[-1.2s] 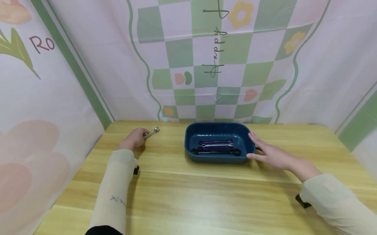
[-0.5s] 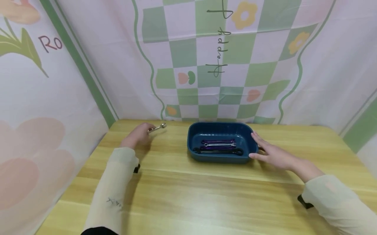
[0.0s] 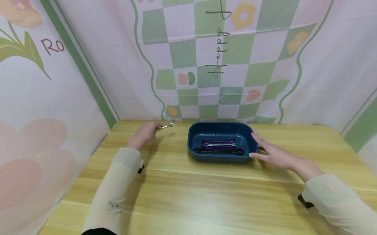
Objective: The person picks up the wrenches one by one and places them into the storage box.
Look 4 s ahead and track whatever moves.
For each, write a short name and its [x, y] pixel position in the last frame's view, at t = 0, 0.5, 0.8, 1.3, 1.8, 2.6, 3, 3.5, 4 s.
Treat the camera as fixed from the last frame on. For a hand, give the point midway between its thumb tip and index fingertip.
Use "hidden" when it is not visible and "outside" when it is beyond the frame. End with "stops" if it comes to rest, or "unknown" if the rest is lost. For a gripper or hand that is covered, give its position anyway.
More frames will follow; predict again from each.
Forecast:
small silver wrench: [164, 127] [175, 126] [181, 123] [200, 127] [212, 129] [222, 128] [225, 129] [225, 134] [223, 137]
left hand: [167, 130] [179, 129] [185, 125] [202, 126] [213, 129] [225, 129] [228, 130] [228, 135] [226, 136]

